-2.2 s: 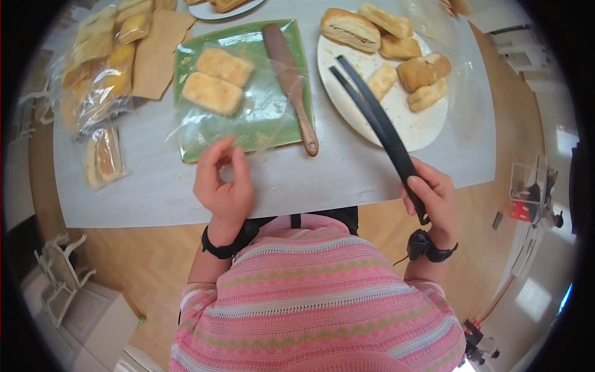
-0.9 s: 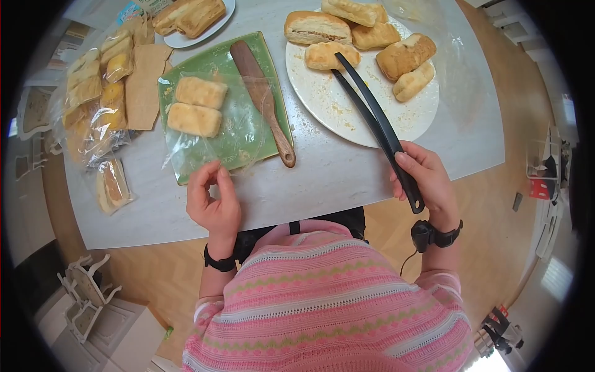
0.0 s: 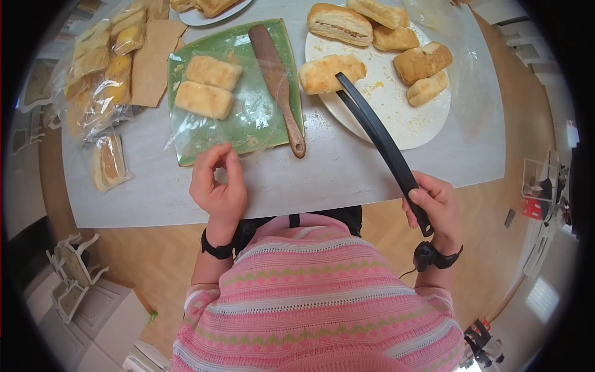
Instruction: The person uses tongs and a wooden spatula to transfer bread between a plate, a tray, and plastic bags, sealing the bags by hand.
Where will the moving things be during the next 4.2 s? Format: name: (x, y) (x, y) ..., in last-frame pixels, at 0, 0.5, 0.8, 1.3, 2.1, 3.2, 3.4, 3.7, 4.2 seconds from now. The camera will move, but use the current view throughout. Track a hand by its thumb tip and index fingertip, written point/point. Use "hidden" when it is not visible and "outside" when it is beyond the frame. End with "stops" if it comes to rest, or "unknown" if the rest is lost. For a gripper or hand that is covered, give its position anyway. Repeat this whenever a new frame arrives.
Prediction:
black tongs: (390, 149) (331, 169) (322, 177) (330, 169) (325, 148) (372, 89) (375, 95) stops
pale oblong bread roll: (332, 73) (242, 124) (217, 134) (196, 147) (173, 143) (176, 135) (152, 133) (157, 146) (169, 173)
clear plastic bag of bread rolls: (221, 98) (207, 107) (203, 112) (196, 117) (187, 121) (186, 104) (148, 104) (152, 100) (143, 124)
left hand: (230, 153)/(225, 144) (233, 153)/(228, 146) (228, 156)/(225, 149) (223, 157)/(221, 150) (226, 165)/(217, 158) (146, 139)/(151, 127) (98, 131)/(106, 117) (156, 155)/(147, 140) (224, 183)/(210, 169)
right hand: (411, 189)/(399, 177) (362, 205)/(351, 193) (360, 209)/(348, 197) (362, 200)/(355, 185) (353, 182)/(343, 165) (401, 139)/(408, 113) (339, 161)/(339, 126) (190, 233)/(189, 118) (223, 116)/(186, 109)

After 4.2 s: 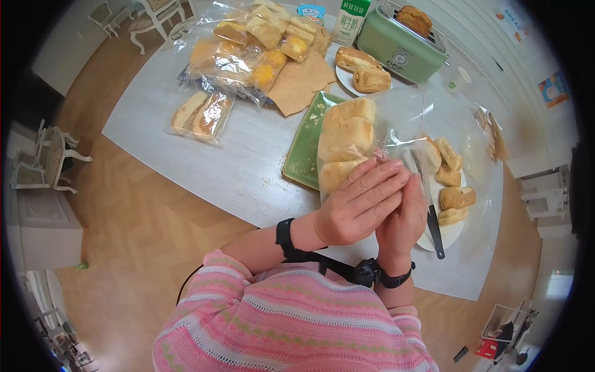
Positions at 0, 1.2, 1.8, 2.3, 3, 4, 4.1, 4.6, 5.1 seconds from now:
pale oblong bread roll: (340, 177) (312, 218) (306, 219) (312, 223) (295, 221) (191, 100) (204, 102) (235, 112) (230, 119)
clear plastic bag of bread rolls: (358, 139) (337, 215) (331, 220) (333, 225) (322, 222) (216, 94) (229, 97) (256, 105) (249, 109)
left hand: (385, 206)/(394, 195) (313, 198)/(320, 191) (297, 186)/(299, 186) (317, 201)/(306, 199) (305, 200)/(311, 202) (193, 64)/(200, 70) (207, 65)/(214, 72) (232, 79)/(231, 82) (230, 84)/(224, 80)
right hand: (418, 178)/(389, 157) (390, 213)/(385, 205) (395, 230)/(390, 230) (384, 221)/(390, 206) (374, 228)/(374, 227) (368, 226)/(370, 214) (367, 227)/(368, 215) (371, 235)/(374, 226) (400, 250)/(399, 243)

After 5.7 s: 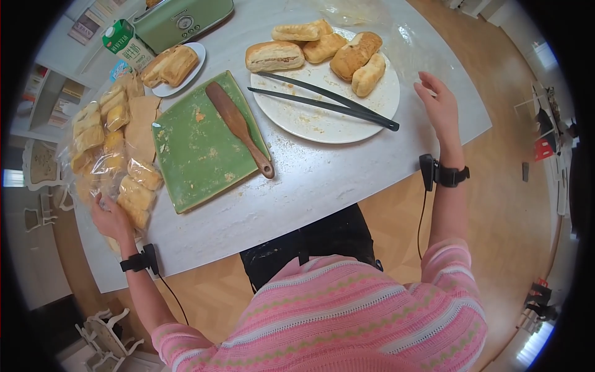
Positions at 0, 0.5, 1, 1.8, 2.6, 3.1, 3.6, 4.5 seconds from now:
clear plastic bag: (423, 58) (423, 57) (424, 55) (422, 53) (274, 94) (181, 177) (191, 199) (203, 166)
left hand: (105, 197)/(99, 195) (106, 196)/(90, 195) (112, 196)/(93, 196) (121, 200)/(104, 196) (237, 228)/(212, 156) (187, 222)/(184, 197) (192, 238)/(195, 219) (214, 223)/(173, 205)
right hand: (419, 84)/(422, 76) (408, 84)/(412, 74) (407, 82)/(407, 79) (400, 74)/(404, 77) (301, 193)/(291, 186) (276, 200)/(262, 192) (261, 194)/(254, 163) (245, 198)/(238, 191)

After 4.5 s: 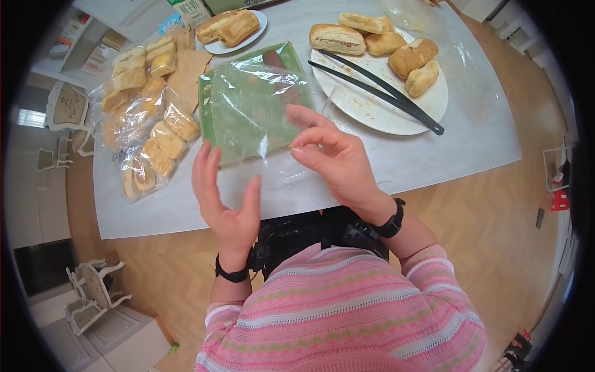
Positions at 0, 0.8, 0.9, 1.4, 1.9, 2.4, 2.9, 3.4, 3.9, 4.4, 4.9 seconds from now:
black tongs: (383, 90) (383, 90) (383, 90) (373, 91) (413, 88) (472, 126) (465, 131) (463, 134) (458, 128) (452, 137) (438, 135)
clear plastic bag: (265, 112) (263, 82) (253, 87) (252, 93) (252, 94) (260, 89) (257, 90) (254, 90) (251, 91) (253, 93) (260, 88)
pale oblong bread roll: (422, 79) (422, 79) (422, 79) (422, 79) (422, 79) (422, 79) (404, 88) (401, 83) (391, 79) (380, 78) (366, 68)
large brown bread roll: (413, 58) (413, 58) (413, 58) (413, 58) (413, 58) (413, 58) (406, 63) stops
left hand: (253, 178)/(216, 148) (236, 120)/(238, 98) (228, 117)/(229, 97) (253, 119)/(249, 107) stops
right hand: (297, 156)/(291, 147) (288, 143)/(278, 128) (315, 128)/(307, 110) (397, 106)/(399, 85) (437, 115)/(435, 99) (481, 144)/(477, 139) (477, 147)/(474, 139) (480, 148)/(473, 149) (470, 137)/(464, 139) (467, 148)/(458, 147) (454, 151)/(445, 144)

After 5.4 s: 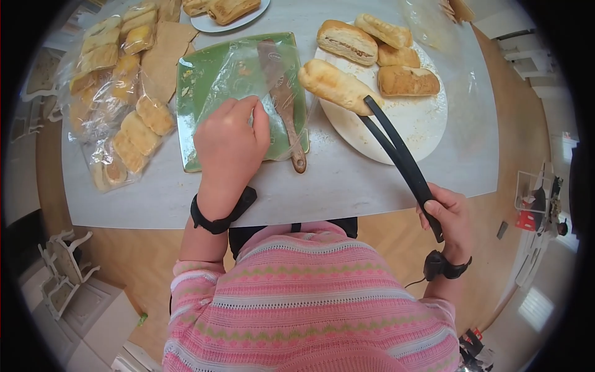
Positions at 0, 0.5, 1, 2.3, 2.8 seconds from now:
black tongs: (409, 167) (382, 156) (350, 149) (333, 148) (295, 123)
clear plastic bag: (246, 93) (250, 104) (245, 100) (232, 108) (230, 101)
pale oblong bread roll: (338, 87) (305, 94) (264, 95) (236, 104) (219, 84)
left hand: (256, 107)/(255, 103) (272, 112)/(267, 119) (267, 115)/(266, 110) (257, 122)/(256, 113) (248, 123)/(247, 116)
right hand: (426, 202)/(417, 184) (400, 189)/(396, 171) (373, 179)/(378, 157) (359, 166)/(357, 143) (328, 147)/(324, 125)

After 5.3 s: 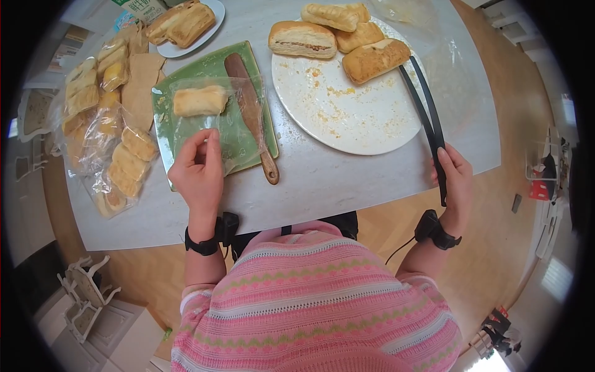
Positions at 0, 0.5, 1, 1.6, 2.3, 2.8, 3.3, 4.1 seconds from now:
large brown bread roll: hidden (374, 60) (372, 60) (372, 61) (371, 61) (371, 61) (367, 62) (360, 73)
left hand: (213, 135)/(210, 132) (214, 135)/(211, 131) (215, 135)/(211, 132) (216, 135)/(213, 131) (215, 135)/(213, 132) (214, 135)/(212, 132) (216, 136)/(213, 132) (280, 183)/(266, 169)

